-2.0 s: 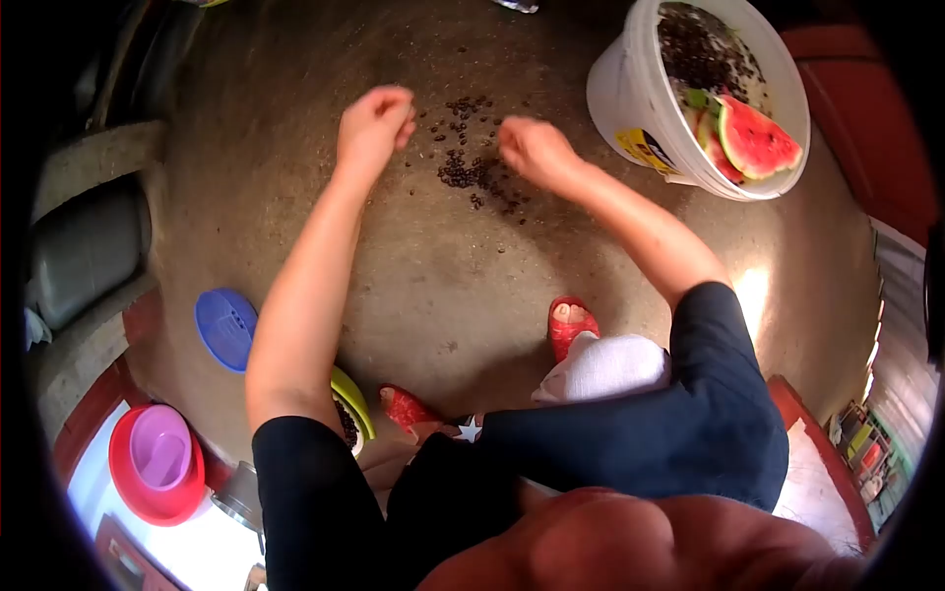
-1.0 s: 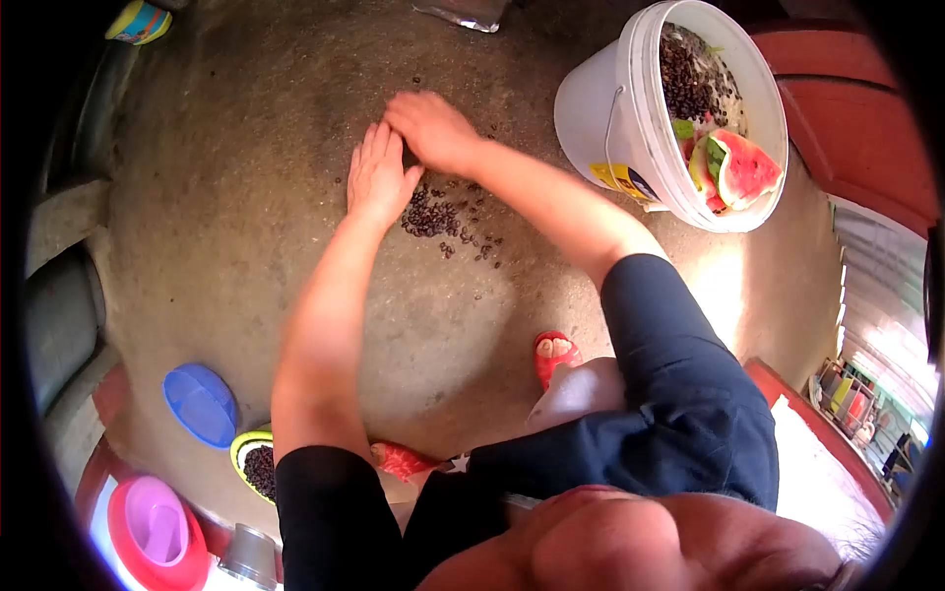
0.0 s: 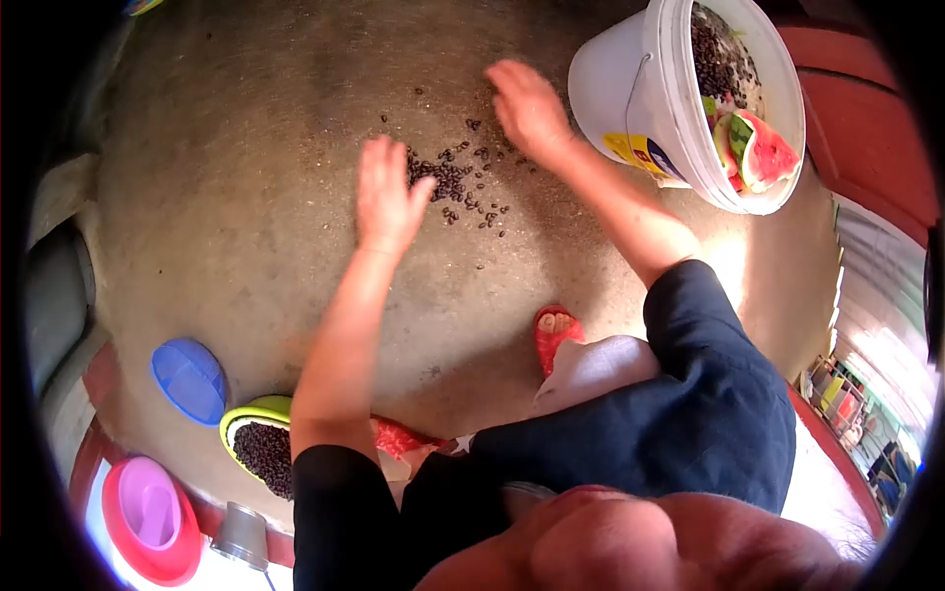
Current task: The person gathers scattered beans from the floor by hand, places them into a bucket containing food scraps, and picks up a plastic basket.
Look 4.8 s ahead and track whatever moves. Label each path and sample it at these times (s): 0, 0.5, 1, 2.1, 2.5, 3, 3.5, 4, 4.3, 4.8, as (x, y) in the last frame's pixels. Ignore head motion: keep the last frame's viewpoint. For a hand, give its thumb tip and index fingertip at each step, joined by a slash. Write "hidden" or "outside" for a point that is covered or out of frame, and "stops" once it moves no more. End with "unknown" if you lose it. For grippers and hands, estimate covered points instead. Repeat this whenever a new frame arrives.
handful of dark beans: (446, 179) (442, 176) (436, 179) (467, 172) (454, 191) (437, 206) (775, 68) hidden hidden hidden
left hand: (430, 177)/(396, 144) (442, 115)/(427, 76) (377, 196)/(345, 169) (457, 236)/(451, 195) (439, 217)/(425, 177) (426, 222)/(423, 201) (784, 85)/(788, 48) (376, 155)/(375, 144) (369, 225)/(362, 213) (398, 176)/(392, 156)
right hand: (501, 98)/(490, 71) (506, 121)/(486, 95) (523, 149)/(513, 130) (499, 165)/(477, 134) (473, 181)/(457, 162) (438, 222)/(436, 198) (769, 83)/(779, 49) (520, 200)/(516, 190) (435, 150)/(439, 142) (410, 162)/(405, 153)

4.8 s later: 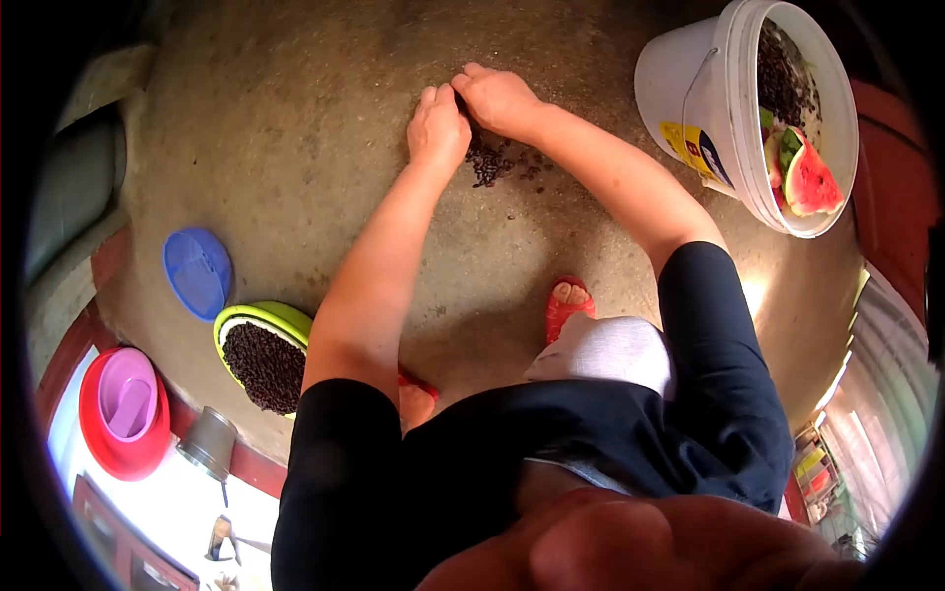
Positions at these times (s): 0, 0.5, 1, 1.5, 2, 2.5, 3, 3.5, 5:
handful of dark beans: (484, 158) (492, 161) (488, 161) (490, 159) (486, 149) (483, 140) (479, 128) hidden hidden
left hand: (453, 110)/(451, 91) (460, 125)/(466, 93) (461, 160)/(463, 139) (436, 203)/(434, 188) (465, 176)/(454, 133) (467, 135)/(460, 123) (474, 145)/(473, 120) (793, 168)/(803, 147) (440, 273)/(434, 257)
right hand: (468, 100)/(464, 90) (559, 117)/(553, 103) (551, 186)/(562, 184) (529, 249)/(520, 247) (547, 173)/(548, 148) (472, 153)/(473, 145) (492, 139)/(484, 115) (850, 165)/(858, 142) (473, 180)/(458, 166)

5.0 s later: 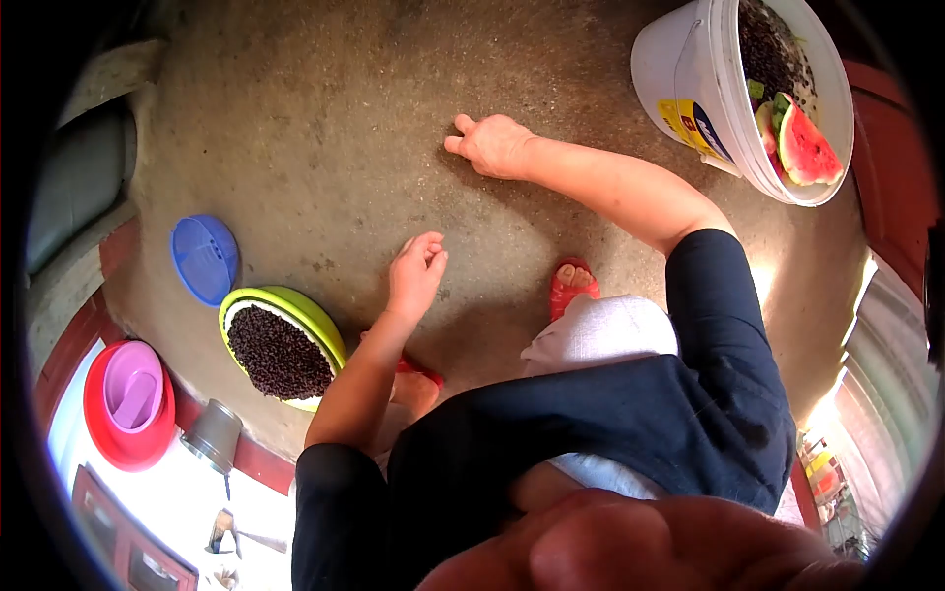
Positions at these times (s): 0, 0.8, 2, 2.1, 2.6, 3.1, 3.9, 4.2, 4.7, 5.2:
left hand: (442, 253)/(437, 237) (491, 274)/(488, 261) (477, 278)/(474, 265) (476, 278)/(474, 265) (485, 282)/(482, 270) (485, 275)/(481, 262) (474, 282)/(471, 270) stops
right hand: (475, 161)/(460, 147) (746, 75)/(746, 47) (491, 163)/(479, 156) (491, 159)/(480, 153) (508, 146)/(497, 143) (785, 80)/(785, 43) (461, 174)/(457, 155) (465, 168)/(457, 158) (481, 126)/(469, 120) (479, 123)/(464, 117)

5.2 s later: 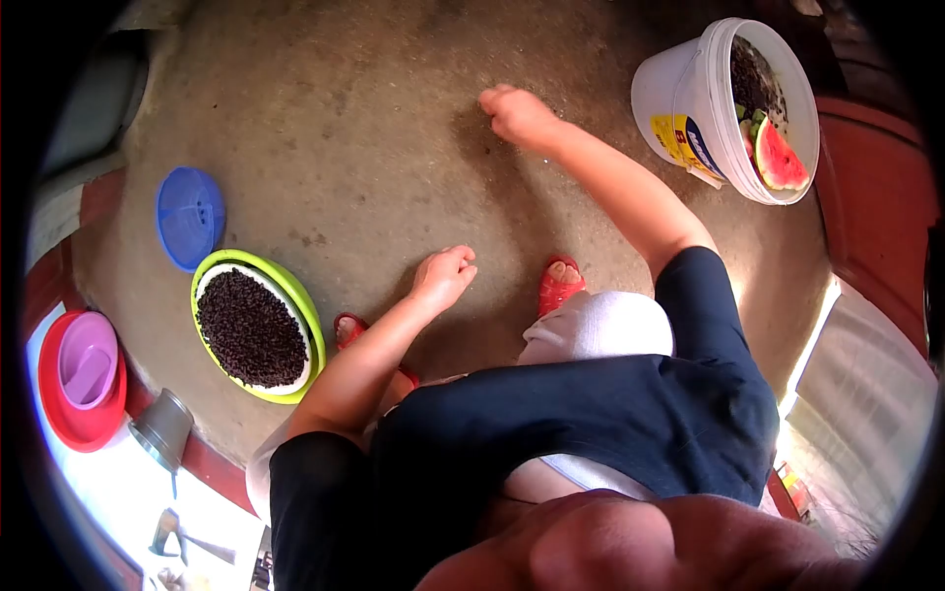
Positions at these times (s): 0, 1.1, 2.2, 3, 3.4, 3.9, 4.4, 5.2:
white plastic bucket of food scraps: (731, 109) (731, 109) (731, 109) (731, 109) (731, 109) (750, 110) (736, 87) (534, 17)
left hand: (472, 270)/(467, 259) (471, 274)/(468, 261) (474, 267)/(470, 255) (481, 270)/(478, 255) (518, 229)/(513, 220) (736, 103)/(700, 103) (697, 64)/(672, 73) outside
right hand: (500, 116)/(486, 109) (488, 155)/(481, 147) (515, 142)/(509, 135) (548, 186)/(544, 175) (812, 102)/(816, 93) (807, 155)/(795, 156) (801, 151)/(790, 147) (710, 94)/(710, 89)

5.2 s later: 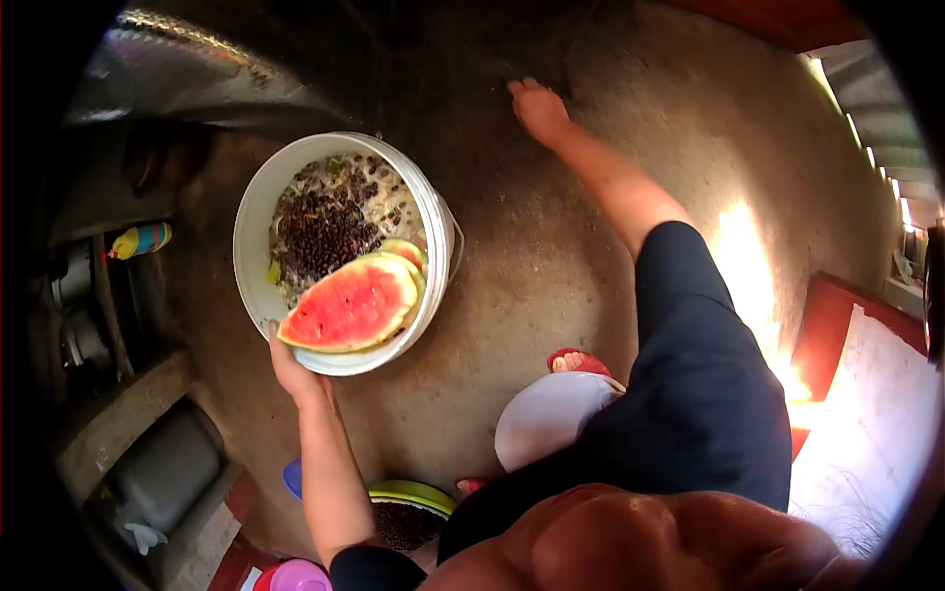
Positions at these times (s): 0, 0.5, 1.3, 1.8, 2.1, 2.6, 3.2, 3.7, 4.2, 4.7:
left hand: (271, 325)/(288, 309) (273, 331)/(292, 321) (276, 332)/(294, 322) (278, 331)/(294, 327) (277, 327)/(294, 327) (277, 331)/(295, 324) (278, 331)/(294, 331) (284, 332)/(294, 318) (279, 329)/(291, 314) (263, 369)/(262, 368)
right hand: (517, 100)/(513, 94) (487, 89)/(482, 82) (556, 103)/(554, 98) (548, 86)/(550, 85) (505, 89)/(505, 83) (497, 97)/(494, 91) (553, 94)/(556, 90) (537, 98)/(535, 93) (350, 176)/(326, 187) (356, 275)/(349, 281)

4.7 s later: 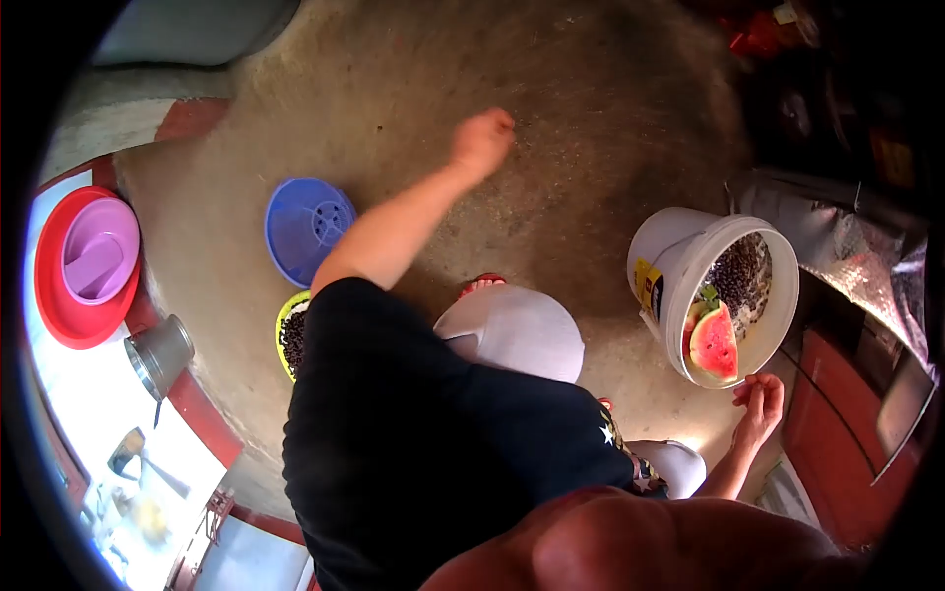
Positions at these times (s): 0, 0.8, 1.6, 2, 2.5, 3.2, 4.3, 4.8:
blue plastic basket: (310, 230) (310, 230) (310, 230) (310, 230) (310, 230) (310, 230) (310, 230) (349, 183)
left hand: (507, 132)/(502, 126) (376, 131)/(377, 129) (700, 92)/(703, 83) (719, 123)/(724, 119) (538, 36)/(526, 33) (612, 42)/(612, 42) (336, 144)/(314, 110) (287, 161)/(293, 153)
right hand: (760, 382)/(758, 377) (749, 369)/(747, 364) (738, 379)/(734, 373) (732, 395)/(729, 389) (725, 397)/(723, 390) (719, 405)/(717, 398) (743, 392)/(739, 392) (765, 366)/(765, 357)

